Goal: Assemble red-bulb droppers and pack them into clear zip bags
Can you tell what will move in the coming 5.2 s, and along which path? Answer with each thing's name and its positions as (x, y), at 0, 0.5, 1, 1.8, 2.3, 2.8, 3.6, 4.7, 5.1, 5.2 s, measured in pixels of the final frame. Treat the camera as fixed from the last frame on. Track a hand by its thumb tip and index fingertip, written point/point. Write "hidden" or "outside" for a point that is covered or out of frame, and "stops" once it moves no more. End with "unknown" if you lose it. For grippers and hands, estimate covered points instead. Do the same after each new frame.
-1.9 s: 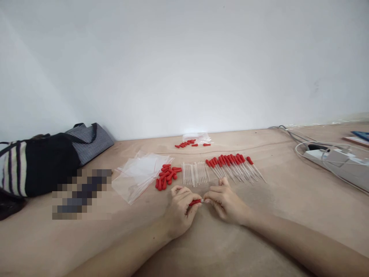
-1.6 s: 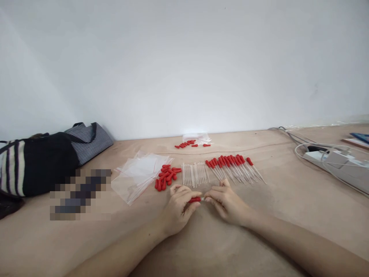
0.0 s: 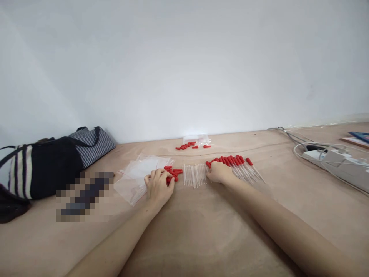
red rubber bulb: (169, 180) (169, 180) (194, 199) (192, 193) (192, 195) (195, 199) (196, 199) (212, 163) hidden hidden
clear glass dropper tube: (208, 174) (207, 167) (213, 198) (207, 194) (205, 196) (206, 198) (207, 198) (220, 172) hidden hidden
left hand: (172, 177)/(171, 179) (172, 178)/(169, 180) (196, 201)/(195, 202) (194, 194)/(196, 194) (196, 196)/(198, 196) (199, 200)/(200, 201) (200, 199)/(199, 201) (171, 177)/(172, 174) (176, 178)/(178, 178) (176, 178)/(178, 178)
right hand: (210, 174)/(211, 173) (208, 169)/(211, 174) (224, 201)/(226, 203) (213, 194)/(210, 196) (211, 199)/(206, 201) (212, 197)/(207, 201) (213, 198)/(213, 201) (222, 166)/(228, 174) (207, 170)/(212, 175) (205, 170)/(210, 172)

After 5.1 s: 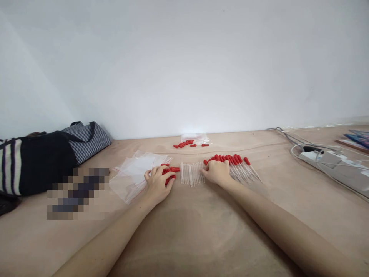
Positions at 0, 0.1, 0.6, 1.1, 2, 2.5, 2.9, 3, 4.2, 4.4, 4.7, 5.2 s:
red rubber bulb: (169, 179) (169, 179) (185, 186) (191, 191) (192, 191) (192, 195) (191, 197) (191, 198) (204, 163) stops
clear glass dropper tube: (204, 173) (203, 173) (204, 167) (211, 183) (205, 193) (203, 196) (202, 196) (202, 196) hidden hidden hidden hidden
red rubber bulb: hidden hidden hidden hidden hidden hidden hidden hidden (168, 181) (168, 181) (168, 179) (183, 186)
left hand: (173, 177)/(175, 176) (173, 177)/(176, 177) (186, 187)/(187, 187) (192, 193)/(194, 191) (193, 193)/(195, 193) (196, 196)/(196, 196) (197, 198)/(197, 199) (198, 199)/(197, 200) (173, 182)/(173, 180) (172, 182)/(171, 179) (170, 180)/(168, 181) (182, 187)/(183, 188)
right hand: (204, 169)/(210, 174) (203, 169)/(208, 172) (205, 166)/(206, 170) (216, 187)/(215, 189) (210, 196)/(205, 199) (213, 196)/(204, 200) (211, 197)/(203, 200) (211, 198)/(202, 201) (208, 170)/(208, 167) (206, 168)/(207, 165) (204, 169)/(204, 170) (208, 171)/(208, 172)

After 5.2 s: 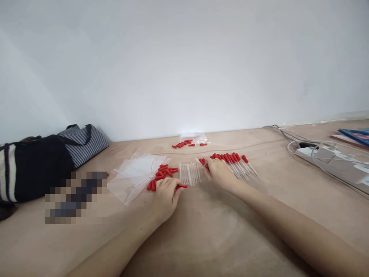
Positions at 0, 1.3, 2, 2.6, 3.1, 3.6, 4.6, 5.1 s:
red rubber bulb: (182, 186) (189, 191) (190, 196) (190, 199) (188, 196) (200, 166) (199, 163) (199, 163)
clear glass dropper tube: (201, 165) (202, 193) (201, 194) (201, 197) (201, 195) (209, 173) hidden hidden
clear glass dropper tube: hidden hidden hidden hidden (198, 173) (198, 173) (197, 173) (201, 161)
left hand: (181, 187)/(182, 188) (193, 192)/(194, 192) (195, 196)/(196, 196) (196, 199)/(198, 199) (195, 199)/(194, 188) (173, 182)/(173, 174) (167, 176)/(172, 176) (177, 180)/(180, 178)
right hand: (206, 170)/(207, 171) (208, 196)/(206, 200) (214, 194)/(206, 199) (211, 197)/(201, 201) (206, 194)/(201, 198) (209, 175)/(207, 177) (201, 171)/(201, 172) (205, 168)/(206, 171)

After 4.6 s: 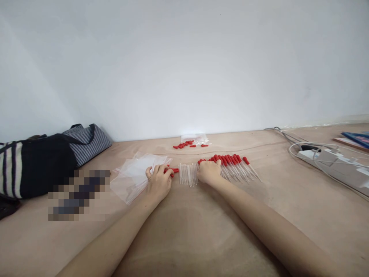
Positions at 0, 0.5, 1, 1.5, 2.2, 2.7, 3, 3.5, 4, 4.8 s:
red rubber bulb: (171, 175) (178, 176) (188, 195) (188, 192) (188, 195) (190, 198) (190, 200) (192, 194) (207, 163) hidden
clear glass dropper tube: (198, 174) (203, 162) (206, 196) (203, 192) (201, 195) (202, 196) (202, 199) (207, 195) hidden hidden
left hand: (168, 176)/(173, 176) (178, 180)/(182, 178) (191, 197)/(193, 197) (190, 194)/(191, 192) (192, 195)/(194, 195) (195, 198)/(196, 198) (196, 200)/(197, 201) (195, 198)/(192, 181) (169, 184)/(171, 180) (164, 179)/(166, 181)
right hand: (202, 172)/(202, 172) (206, 168)/(207, 171) (215, 197)/(219, 197) (212, 191)/(213, 195) (210, 196)/(207, 200) (210, 195)/(207, 200) (208, 197)/(207, 204) (210, 193)/(210, 198) (213, 167)/(213, 165) (198, 170)/(197, 172)

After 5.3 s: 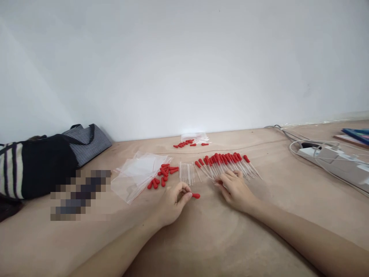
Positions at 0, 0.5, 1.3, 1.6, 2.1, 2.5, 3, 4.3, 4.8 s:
red rubber bulb: (195, 195) (199, 201) (192, 192) (191, 191) (191, 191) (191, 195) (192, 197) (189, 196) (201, 161)
clear glass dropper tube: (214, 181) (211, 186) (208, 191) (204, 194) (204, 193) (204, 194) (204, 196) (202, 197) (206, 168)
left hand: (189, 192)/(189, 196) (198, 202)/(202, 203) (195, 195)/(197, 194) (195, 193)/(196, 192) (195, 193)/(196, 192) (196, 197)/(195, 195) (198, 198)/(197, 197) (198, 198)/(196, 197) (168, 183)/(167, 176)
right hand: (219, 183)/(217, 185) (218, 188)/(216, 190) (214, 193)/(214, 197) (209, 196)/(210, 201) (210, 195)/(209, 200) (209, 195)/(206, 198) (208, 195)/(206, 198) (207, 195)/(206, 201) (207, 166)/(209, 172)

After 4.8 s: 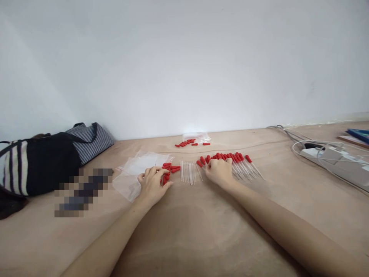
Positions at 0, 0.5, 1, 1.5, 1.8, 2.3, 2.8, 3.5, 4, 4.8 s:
red rubber bulb: hidden hidden (162, 181) (185, 195) (185, 194) (190, 192) (191, 192) (193, 198) (195, 200) (193, 196)
clear glass dropper tube: (199, 173) (199, 173) (198, 173) (209, 193) (212, 193) (205, 189) (204, 193) (204, 197) (204, 199) (205, 195)
left hand: (170, 181)/(169, 174) (169, 181)/(164, 179) (163, 179)/(160, 183) (184, 198)/(187, 197) (189, 194)/(189, 196) (193, 194)/(195, 189) (195, 193)/(197, 193) (198, 198)/(199, 200) (200, 200)/(199, 203) (198, 197)/(198, 198)
right hand: (209, 165)/(211, 172) (204, 165)/(206, 166) (200, 170)/(200, 172) (218, 194)/(221, 196) (215, 195)/(217, 193) (214, 190)/(209, 191) (212, 195)/(207, 198) (212, 195)/(206, 198) (209, 196)/(205, 202) (210, 195)/(208, 199)

